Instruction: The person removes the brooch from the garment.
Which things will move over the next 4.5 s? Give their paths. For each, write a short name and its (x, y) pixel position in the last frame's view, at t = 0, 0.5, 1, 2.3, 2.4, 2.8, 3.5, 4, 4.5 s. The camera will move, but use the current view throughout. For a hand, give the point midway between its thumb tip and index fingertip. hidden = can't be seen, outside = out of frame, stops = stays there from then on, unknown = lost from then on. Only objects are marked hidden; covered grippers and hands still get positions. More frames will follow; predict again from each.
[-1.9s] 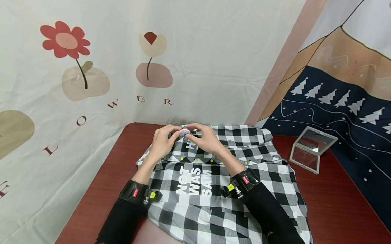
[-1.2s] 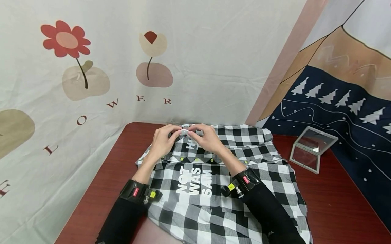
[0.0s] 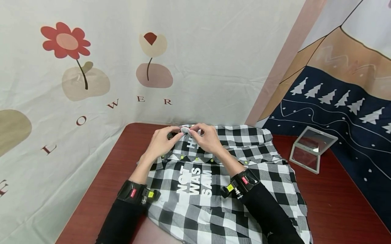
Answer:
round red and white brooch: (185, 130) (186, 130) (186, 130) (202, 130) (203, 130) (210, 131) (218, 131) (225, 130) (227, 131)
left hand: (182, 132) (184, 137) (184, 136) (183, 137) (185, 137) (190, 145) (189, 152) (202, 137) (218, 127)
right hand: (190, 132) (191, 131) (190, 132) (206, 131) (208, 132) (215, 132) (224, 132) (231, 130) (234, 131)

